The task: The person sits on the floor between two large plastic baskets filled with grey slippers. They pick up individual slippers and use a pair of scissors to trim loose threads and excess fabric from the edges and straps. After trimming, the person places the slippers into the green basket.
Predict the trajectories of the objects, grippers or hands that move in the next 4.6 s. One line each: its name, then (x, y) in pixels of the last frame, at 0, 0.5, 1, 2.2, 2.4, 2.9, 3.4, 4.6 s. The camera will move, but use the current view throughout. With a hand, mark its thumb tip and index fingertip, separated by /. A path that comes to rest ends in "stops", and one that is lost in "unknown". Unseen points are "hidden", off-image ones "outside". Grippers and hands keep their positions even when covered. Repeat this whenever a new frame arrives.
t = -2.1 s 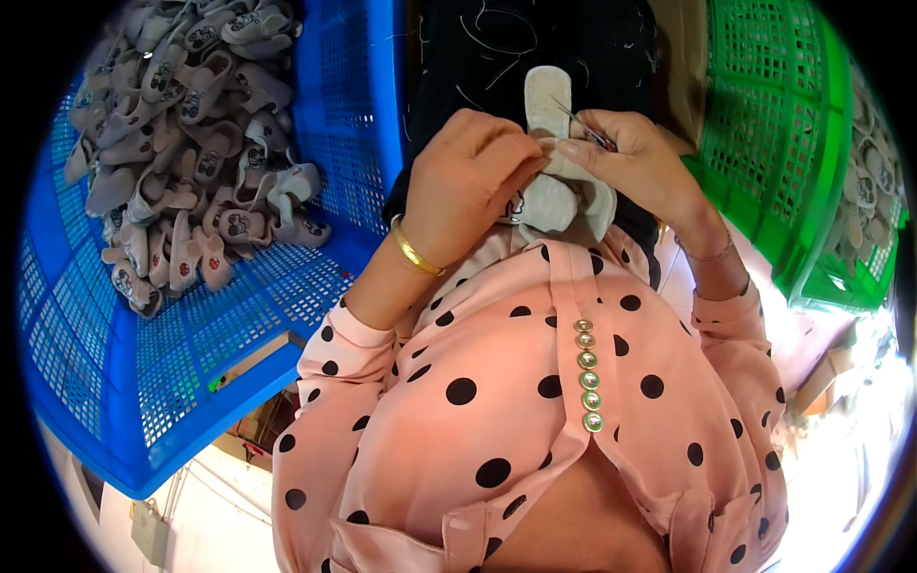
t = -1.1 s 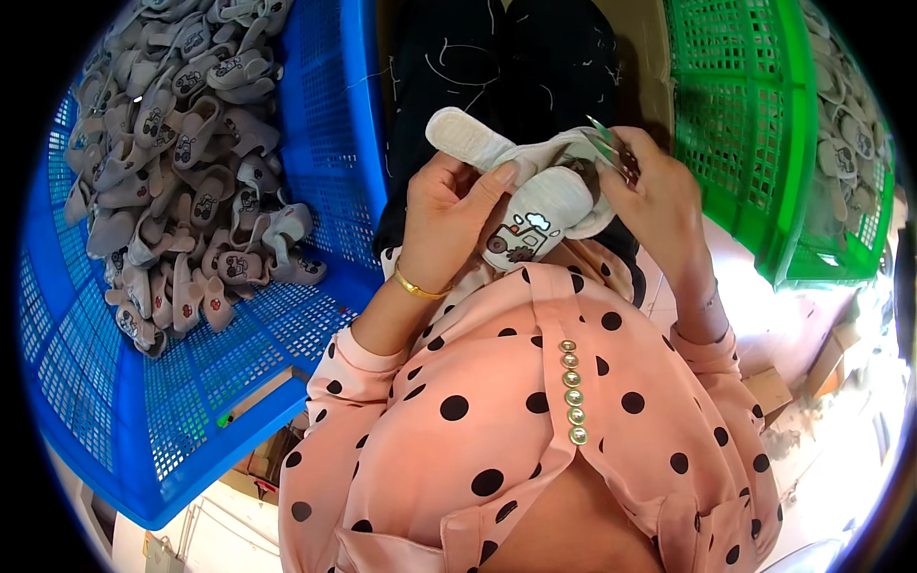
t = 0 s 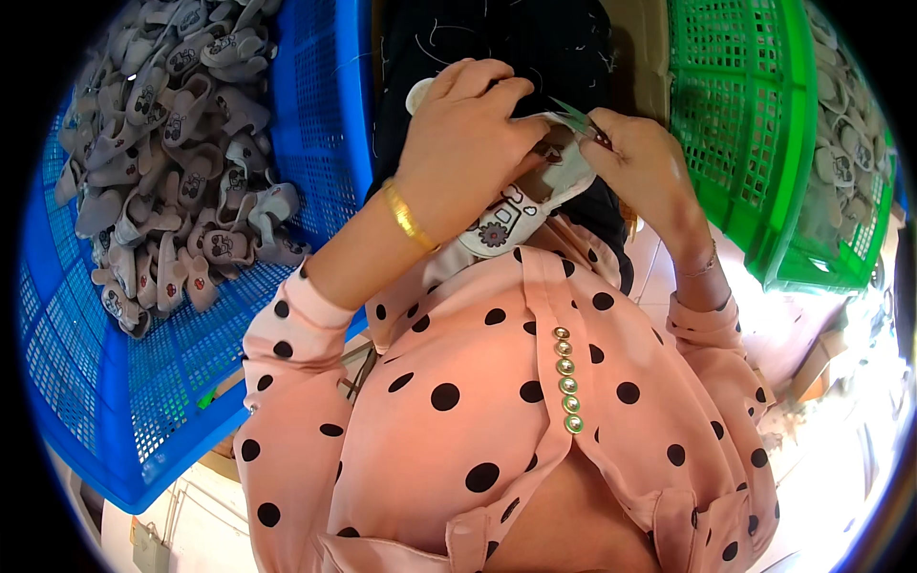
grey slipper with tractor print: (533, 189) (536, 188) (544, 185) (547, 188) (547, 136) (561, 127) (511, 234) (512, 256)
small metal thread scissors: (579, 123) (593, 113) (592, 127) (588, 127) (615, 152) (645, 118) (559, 178) (543, 196)
left hand: (533, 150)/(545, 126) (546, 135)/(543, 126) (545, 138)/(546, 129) (538, 144)/(539, 134) (523, 116)/(520, 114) (375, 49)/(351, 14) (508, 187)/(514, 181) (496, 198)/(511, 198)
right hand: (591, 140)/(603, 143) (586, 132)/(620, 136) (619, 141)/(635, 123) (600, 154)/(630, 130) (576, 188)/(629, 152) (607, 120)/(625, 118) (529, 180)/(542, 186) (539, 210)/(587, 205)

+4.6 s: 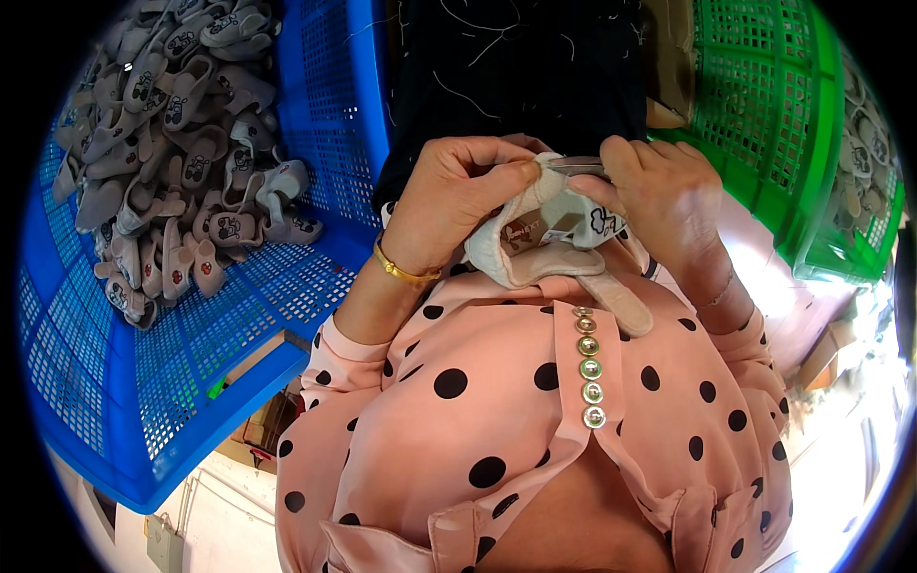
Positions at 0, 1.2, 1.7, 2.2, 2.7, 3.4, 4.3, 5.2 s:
grey slipper with tractor print: (547, 229) (551, 206) (560, 164) (560, 147) (564, 142) (560, 161) (554, 154) (554, 129)
small metal thread scissors: (579, 166) (622, 145) (620, 141) (629, 135) (588, 158) (587, 155) hidden (608, 87)
left hand: (530, 167)/(545, 168) (529, 157)/(535, 145) (531, 157)/(548, 138) (532, 173)/(550, 152) (532, 190)/(556, 153) (531, 157)/(529, 139) (552, 114)/(542, 107) (540, 122)/(540, 106)
right hand: (575, 181)/(625, 177) (579, 148)/(580, 132) (574, 142)/(581, 138) (614, 140)/(625, 144) (586, 172)/(616, 179) (568, 166)/(574, 145) (578, 117)/(586, 120) (576, 97)/(575, 110)

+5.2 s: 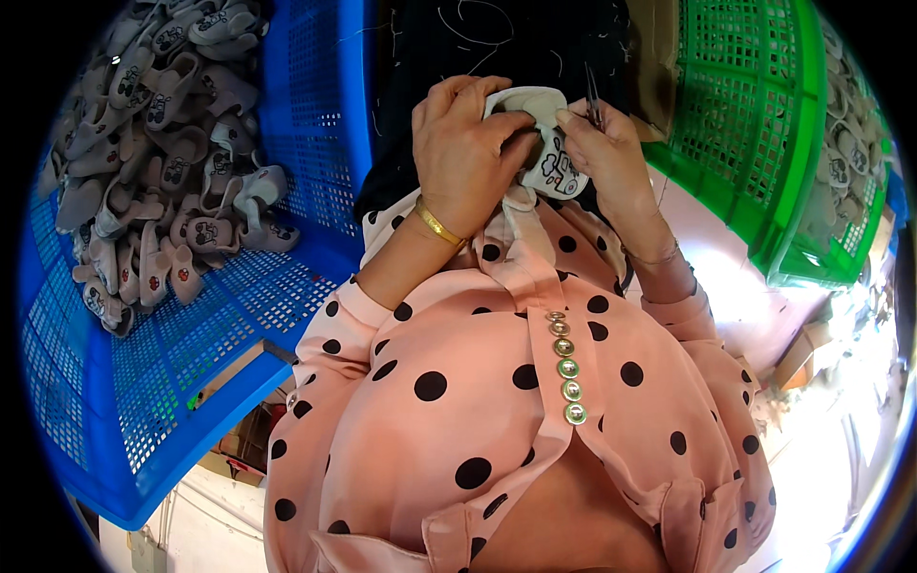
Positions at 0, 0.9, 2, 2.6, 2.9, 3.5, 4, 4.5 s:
grey slipper with tractor print: (539, 143) (542, 150) (542, 149) (543, 158) (570, 108) (765, 75) (711, 89) (516, 125)
small metal thread scissors: (593, 103) (579, 149) (555, 124) (608, 109) (640, 103) (826, 159) (773, 206) hidden
left hand: (525, 136)/(526, 120) (527, 133)/(529, 127) (523, 128)/(522, 120) (513, 135)/(514, 124) (440, 26)/(430, 36) (581, 89)/outside (510, 112)/(548, 40) (550, 186)/(544, 150)
right hand: (561, 113)/(559, 125) (569, 167)/(622, 161) (584, 149)/(588, 148) (537, 135)/(558, 124) (613, 105)/(636, 111) (805, 126)/(820, 147) (762, 154)/(754, 163) (556, 158)/(576, 145)

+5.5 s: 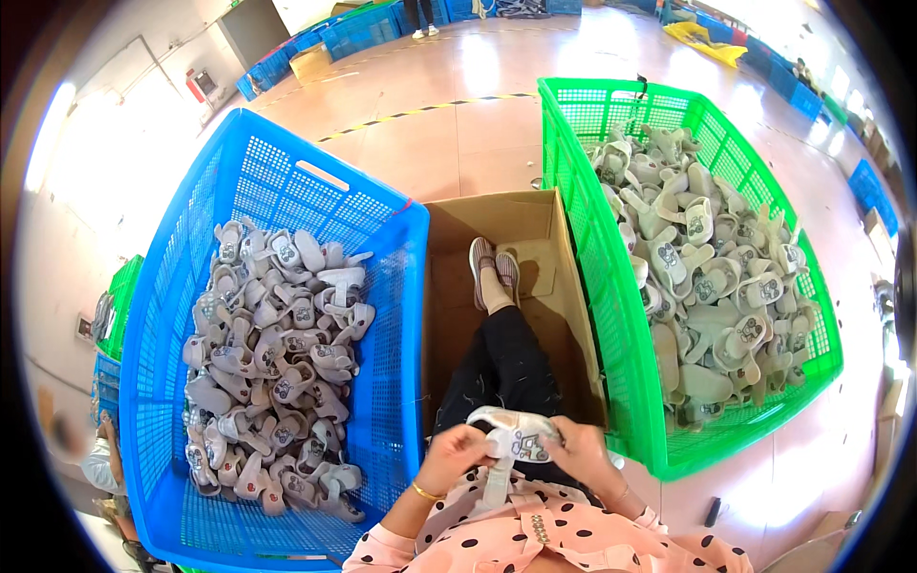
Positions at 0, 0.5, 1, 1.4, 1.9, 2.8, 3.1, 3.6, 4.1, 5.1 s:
grey slipper with tractor print: hidden hidden (334, 365) (354, 364) (438, 427) (479, 449) (497, 457) (495, 463) (493, 470) (489, 473)
small metal thread scissors: hidden (585, 357) (529, 409) (516, 402) hidden hidden (538, 429) (523, 445) (523, 458) (500, 454)
left hand: (483, 441)/(485, 440) (363, 405)/(358, 402) (332, 359)/(320, 361) (332, 376)/(332, 374) (407, 413)/(418, 414) (388, 568)/(396, 572) (482, 461)/(485, 419) (489, 471)/(502, 436) (489, 471)/(500, 446) (485, 446)/(485, 444)
right hand: (543, 438)/(550, 429) (586, 346)/(570, 345) (519, 405)/(515, 414) (499, 400)/(497, 398) (479, 459)/(479, 435) (511, 444)/(525, 458) (527, 438)/(522, 454) (512, 464)/(523, 487) (507, 466)/(512, 486) (497, 463)/(523, 464)

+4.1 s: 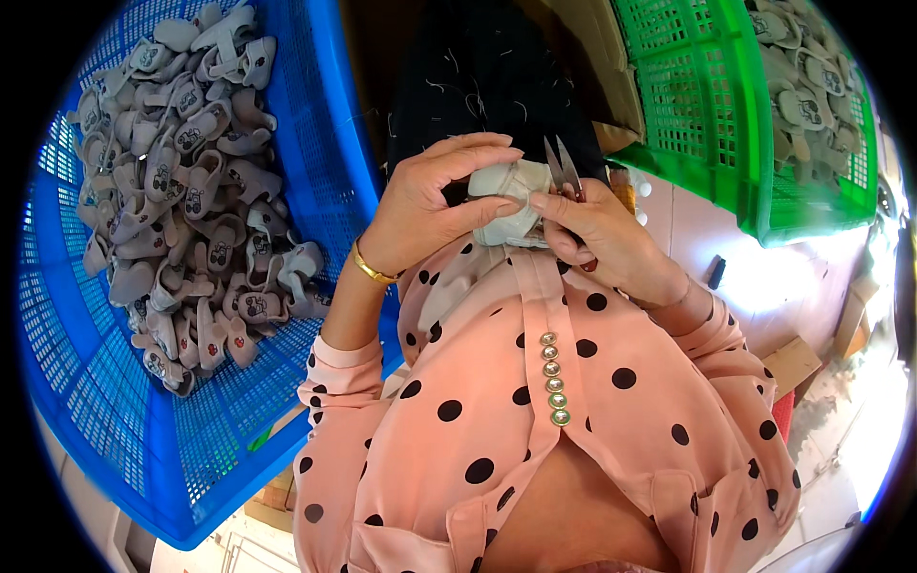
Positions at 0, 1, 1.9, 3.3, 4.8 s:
grey slipper with tractor print: (510, 201) (502, 208) (534, 189) (530, 195) (515, 200)
small metal thread scissors: (565, 175) (514, 170) (564, 141) (561, 147) (544, 157)
left hand: (503, 204)/(515, 155) (488, 157)/(488, 154) (512, 191)/(508, 165) (509, 186)/(506, 169) (484, 176)/(486, 176)
right hand: (537, 192)/(550, 229) (515, 187)/(554, 185) (545, 162)/(547, 147) (535, 168)/(554, 151) (528, 177)/(546, 156)

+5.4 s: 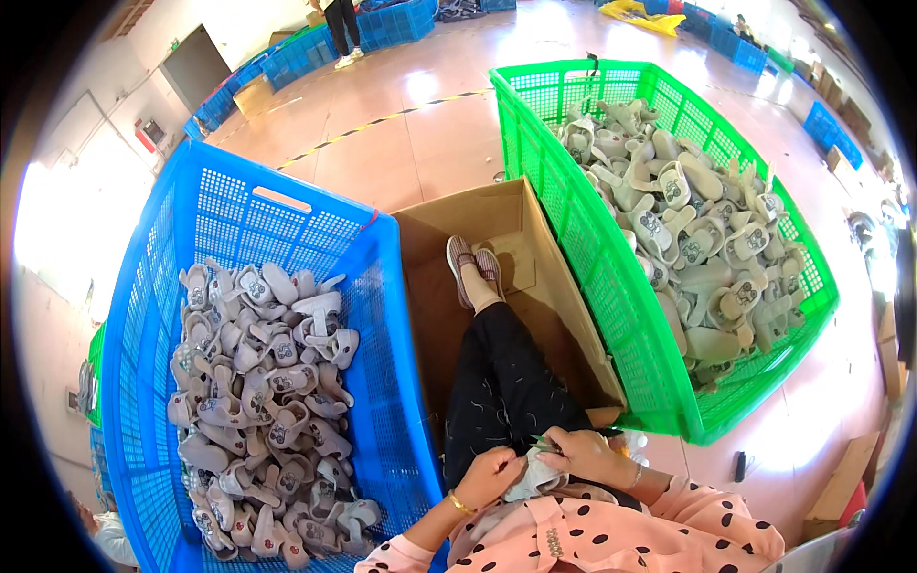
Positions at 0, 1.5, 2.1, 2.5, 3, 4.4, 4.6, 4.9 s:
grey slipper with tractor print: (534, 473) (540, 475) (541, 466) (527, 452) (525, 459) (534, 463) stops
small metal thread scissors: (546, 444) (553, 435) (583, 442) (577, 421) (538, 424) (568, 422) (563, 417) (563, 425)
left hand: (527, 463)/(515, 474) (500, 457)/(501, 427) (533, 484)/(546, 461) (535, 464)/(533, 440) (537, 468)/(533, 462) (534, 438)/(537, 435) (530, 440)/(532, 433) (536, 456)/(532, 448)
right hand: (539, 459)/(552, 444) (550, 445)/(573, 438) (570, 454)/(573, 457) (558, 440)/(554, 444) (528, 440)/(531, 450) (566, 434)/(590, 428) (557, 427)/(568, 432) (548, 433)/(550, 446)

